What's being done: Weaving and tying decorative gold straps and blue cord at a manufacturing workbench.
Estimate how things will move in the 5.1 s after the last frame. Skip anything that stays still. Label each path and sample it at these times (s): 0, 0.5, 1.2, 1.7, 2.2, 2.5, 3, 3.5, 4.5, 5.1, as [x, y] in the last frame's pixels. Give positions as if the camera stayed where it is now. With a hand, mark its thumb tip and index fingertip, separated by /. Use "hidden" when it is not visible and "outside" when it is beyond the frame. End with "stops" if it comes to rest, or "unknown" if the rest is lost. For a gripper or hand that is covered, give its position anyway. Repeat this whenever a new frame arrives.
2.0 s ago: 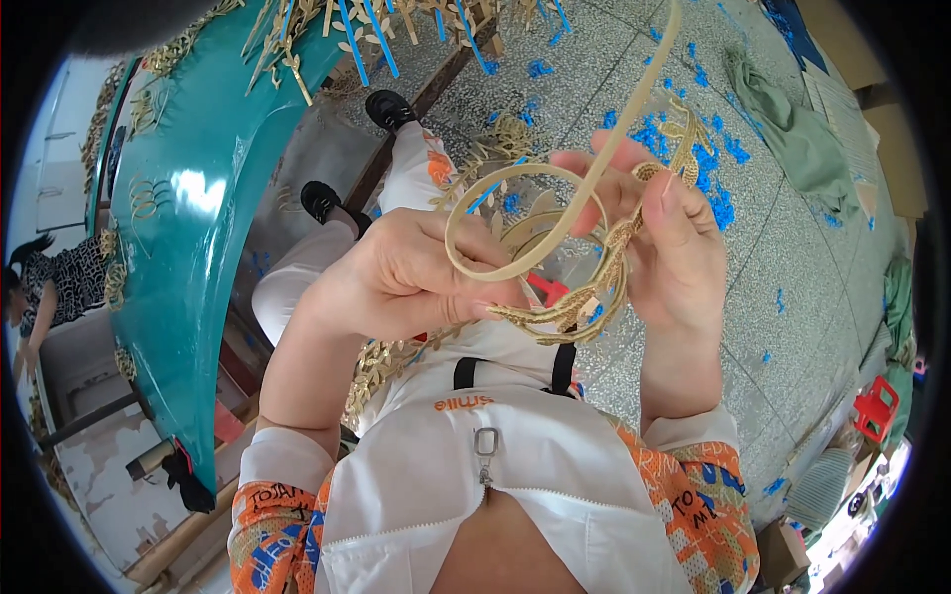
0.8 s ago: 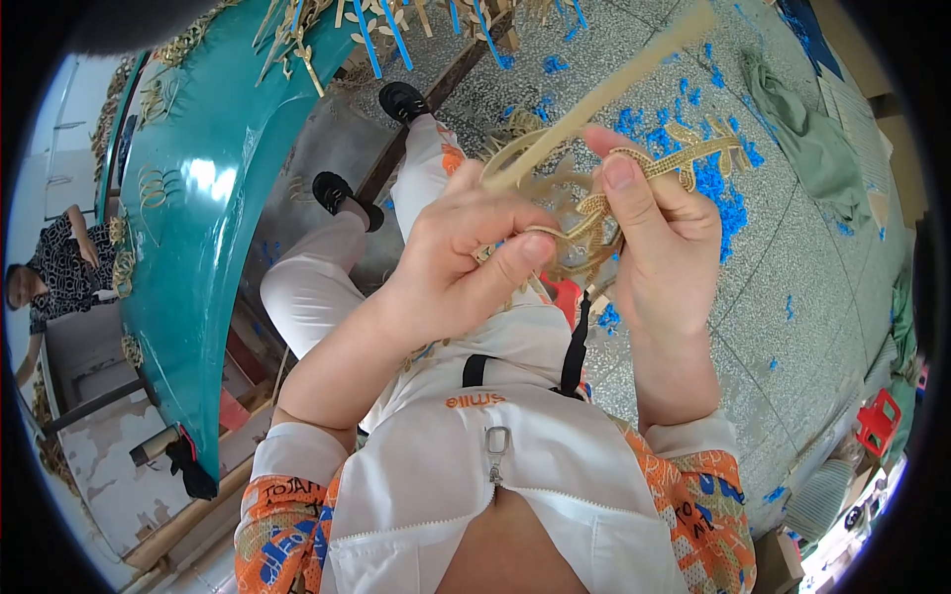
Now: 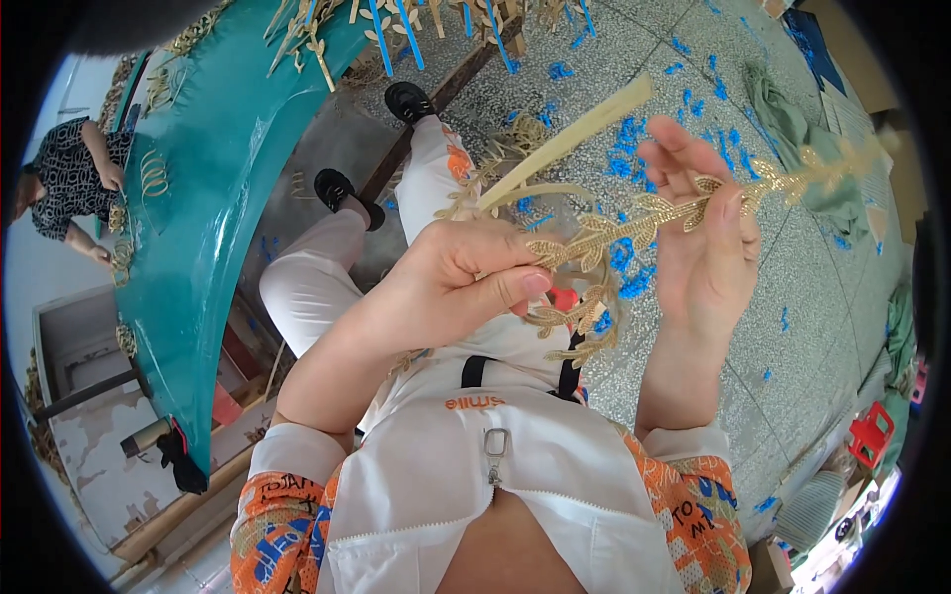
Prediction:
gold spiral band covered with leaf trim: [576, 245] [577, 264] [562, 180] [543, 206] [545, 252] [549, 262] [538, 258] [528, 175] [513, 244] [493, 236]
left hand: [544, 285]/[563, 265] [525, 335]/[547, 297] [501, 260]/[480, 200] [529, 264]/[541, 223] [507, 315]/[519, 284] [494, 338]/[516, 309] [477, 309]/[499, 307] [514, 236]/[518, 148] [488, 302]/[484, 276] [482, 312]/[475, 283]
right hand: [736, 194]/[682, 142] [690, 172]/[634, 142] [588, 192]/[582, 159] [563, 281]/[652, 112] [761, 175]/[722, 108] [671, 137]/[626, 94] [601, 161]/[557, 143] [544, 190]/[540, 155] [644, 168]/[622, 117] [563, 147]/[611, 53]

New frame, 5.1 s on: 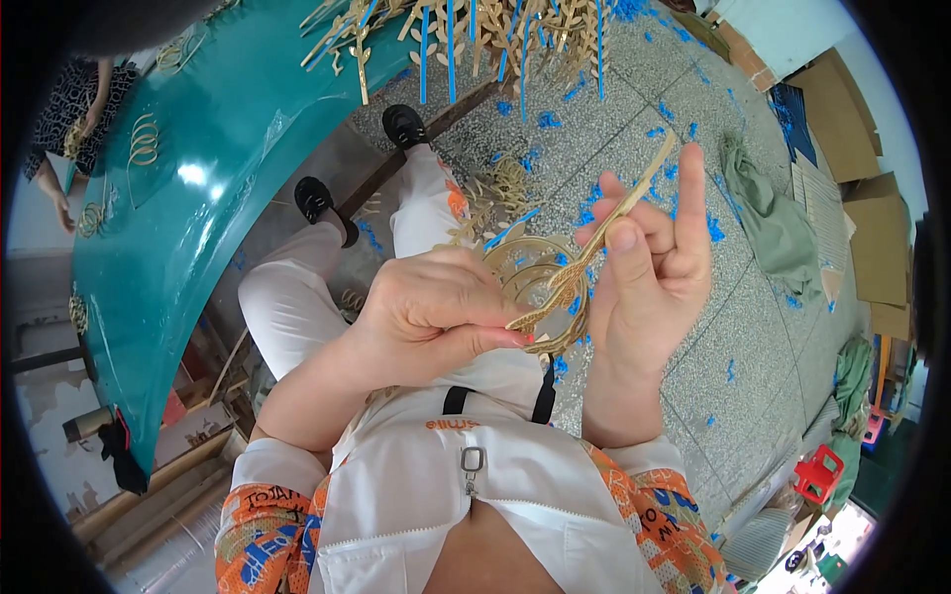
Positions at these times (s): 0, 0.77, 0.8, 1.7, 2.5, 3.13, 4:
gold spiral band covered with leaf trim: [542, 290] [422, 337] [416, 340] hidden hidden hidden hidden
gold leaf trim strip: hidden hidden hidden hidden [381, 340] [344, 346] [346, 320]
blue backing strip: hidden hidden hidden hidden [398, 309] [348, 347] [349, 324]
left hand: [515, 354]/[514, 328] [305, 324]/[367, 310] [304, 331]/[363, 317] [139, 295]/[124, 287] [349, 368]/[345, 337] [306, 405]/[299, 390] [320, 361]/[304, 356]
right hand: [619, 228]/[662, 155] [425, 141]/[417, 150] [418, 143]/[411, 151] [389, 213]/[389, 202] [420, 328]/[412, 320] [399, 287]/[410, 299] [410, 273]/[416, 278]

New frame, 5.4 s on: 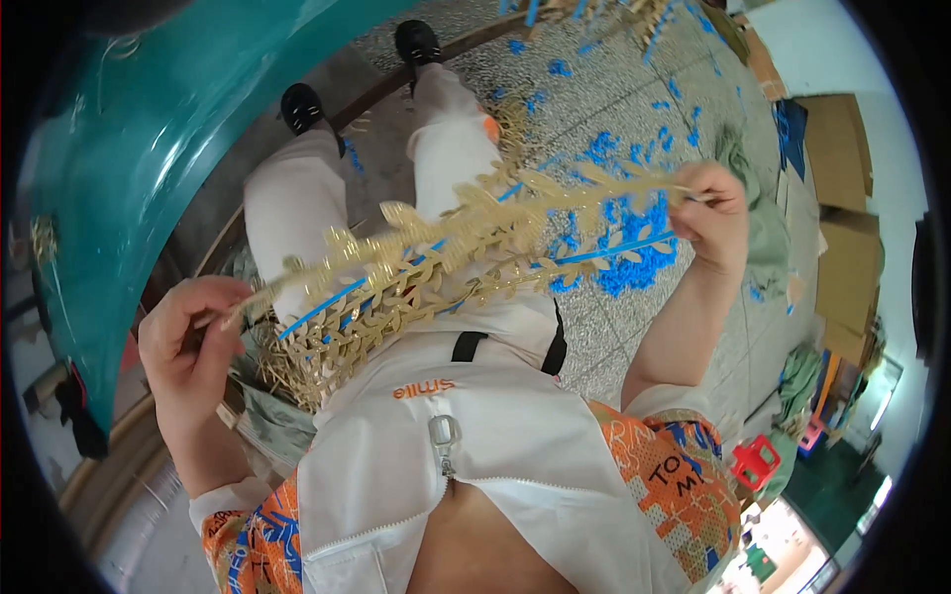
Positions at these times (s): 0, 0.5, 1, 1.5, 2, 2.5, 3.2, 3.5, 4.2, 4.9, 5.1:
gold leaf trim strip: [468, 220] [586, 265] [578, 265] [555, 273] [479, 215] [335, 239] [223, 291] [257, 323] [287, 304] [293, 300] [295, 300]
blue backing strip: hidden [597, 258] [585, 263] [558, 255] [479, 213] [334, 238] [222, 290] [263, 329] hidden hidden [275, 283]
left hand: [230, 314]/[234, 300] [525, 306]/[528, 265] [507, 297]/[510, 276] [477, 283]/[476, 244] [389, 255]/[392, 255] [262, 212]/[278, 204] [182, 287]/[234, 324] [197, 302]/[249, 313] [243, 295]/[260, 299] [273, 288]/[292, 296] [246, 289]/[297, 298]
right hand: [675, 209]/[682, 196] [659, 174]/[650, 190] [673, 187]/[671, 197] [647, 165]/[645, 178] [572, 163]/[581, 157] [438, 218]/[429, 189] [256, 275]/[233, 270] [231, 283]/[213, 295] [263, 280]/[249, 283] [310, 270]/[308, 270] [301, 277]/[298, 276]

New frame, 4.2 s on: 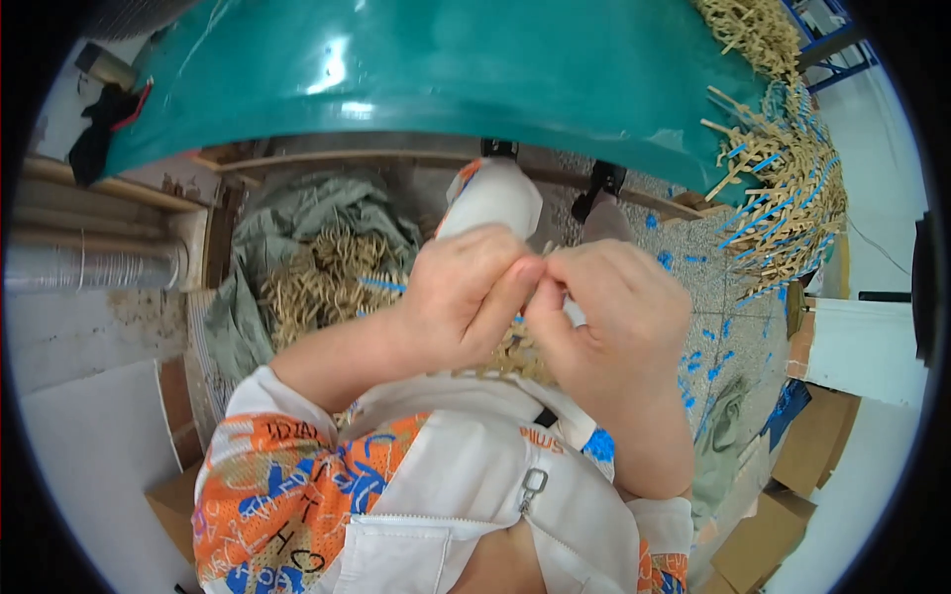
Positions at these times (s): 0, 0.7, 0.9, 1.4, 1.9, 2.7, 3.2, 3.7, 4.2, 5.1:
gold leaf trim strip: [571, 307] [575, 310] [576, 310] [576, 310] [599, 309] [476, 277] [462, 276] [479, 290] [627, 279] [820, 410]
blue backing strip: hidden hidden [574, 289] [587, 303] [621, 337] [619, 321] [599, 354] hidden hidden hidden
left hand: [532, 269]/[528, 280] [555, 286]/[541, 298] [567, 276]/[554, 305] [566, 302]/[554, 315] [380, 180]/[405, 206] [330, 90]/[348, 112] [299, 81]/[323, 91] [298, 67]/[317, 73] [566, 160]/[564, 210] outside
right hand: [558, 277]/[564, 273] [576, 298]/[582, 298] [594, 303]/[599, 302] [599, 309]/[605, 307] [700, 368]/[695, 363] [602, 345]/[612, 332] [614, 373]/[616, 372] [599, 505]/[602, 509] [678, 383]/[695, 363] [829, 410]/[828, 395]

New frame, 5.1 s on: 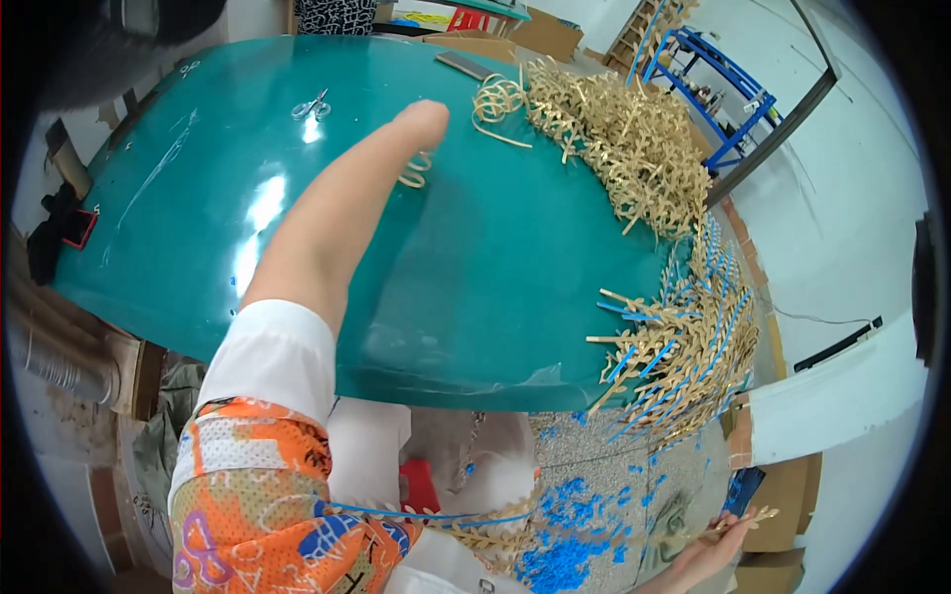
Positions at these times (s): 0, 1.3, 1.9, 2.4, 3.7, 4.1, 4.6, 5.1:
gold leaf trim strip: [736, 524] [640, 555] [645, 548] [643, 547] [659, 547] [673, 553] [671, 568] [655, 577]
plain beige spiral band: [416, 163] [703, 523] [707, 512] [707, 538] [718, 534] [732, 539] [731, 556] [720, 568]
left hand: [435, 134]/[440, 133] [647, 558]/[667, 542] [657, 528]/[665, 519] [669, 522]/[679, 519] [683, 539]/[685, 535] [698, 537]/[701, 534] [693, 551]/[701, 551] [673, 550]/[694, 551]
right hand: [744, 523]/[743, 508] [621, 559]/[627, 553] [632, 581]/[653, 538] [618, 558]/[649, 541] [648, 559]/[659, 539] [645, 581]/[657, 569] outside/[668, 581] [637, 592]/[669, 575]

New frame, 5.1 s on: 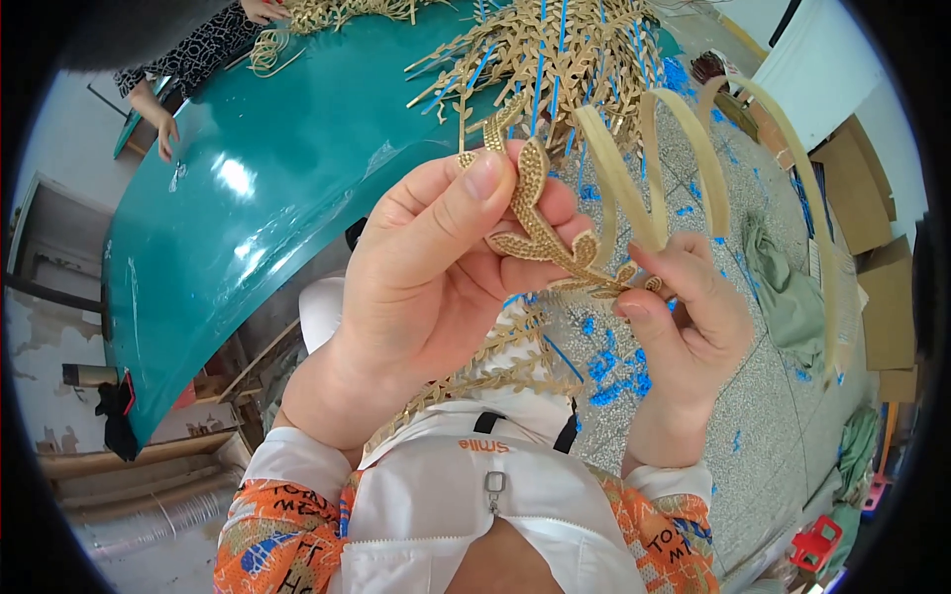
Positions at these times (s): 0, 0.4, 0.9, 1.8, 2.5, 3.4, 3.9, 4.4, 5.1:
gold leaf trim strip: [553, 245] [560, 252] [584, 226] [547, 222] [537, 246] [624, 196] [565, 186] [561, 248] [548, 263]
plain beige spiral band: [681, 166] [685, 183] [679, 155] [627, 142] [636, 194] [639, 107] [588, 70] [634, 117] [609, 141]
left hand: [440, 163]/[509, 144] [465, 154]/[544, 159] [556, 200]/[583, 184] [456, 159]/[513, 151] [473, 172]/[525, 175] [599, 171]/[616, 168] [472, 125]/[513, 117] [440, 167]/[504, 148] [420, 179]/[484, 170]
right hand: [613, 304]/[640, 248] [600, 297]/[608, 268] [630, 275]/[651, 216] [607, 305]/[624, 275] [607, 284]/[622, 249] [635, 253]/[625, 228] [624, 293]/[639, 259] [652, 310]/[675, 269] [669, 315]/[684, 291]

